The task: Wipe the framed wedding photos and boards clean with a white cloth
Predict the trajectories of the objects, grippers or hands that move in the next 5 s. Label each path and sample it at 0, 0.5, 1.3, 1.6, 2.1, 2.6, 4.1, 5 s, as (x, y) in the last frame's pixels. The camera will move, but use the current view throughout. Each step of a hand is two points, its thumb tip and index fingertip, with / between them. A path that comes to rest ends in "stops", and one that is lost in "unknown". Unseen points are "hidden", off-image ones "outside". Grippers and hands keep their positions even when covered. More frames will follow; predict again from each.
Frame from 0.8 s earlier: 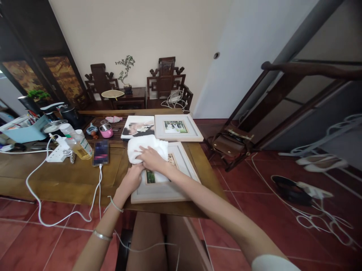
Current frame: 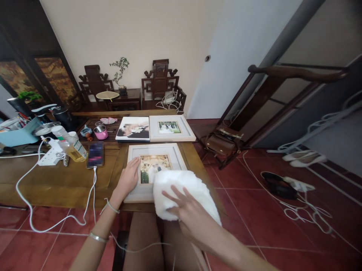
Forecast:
white cloth: (186, 196) (174, 149) (177, 149) (179, 166) (175, 163) (180, 177) (174, 147) (170, 151)
right hand: (184, 218)/(164, 210) (175, 159)/(163, 156) (174, 161)/(164, 152) (177, 182)/(163, 176) (173, 174)/(160, 168) (180, 194)/(162, 190) (174, 159)/(161, 152) (169, 164)/(155, 159)

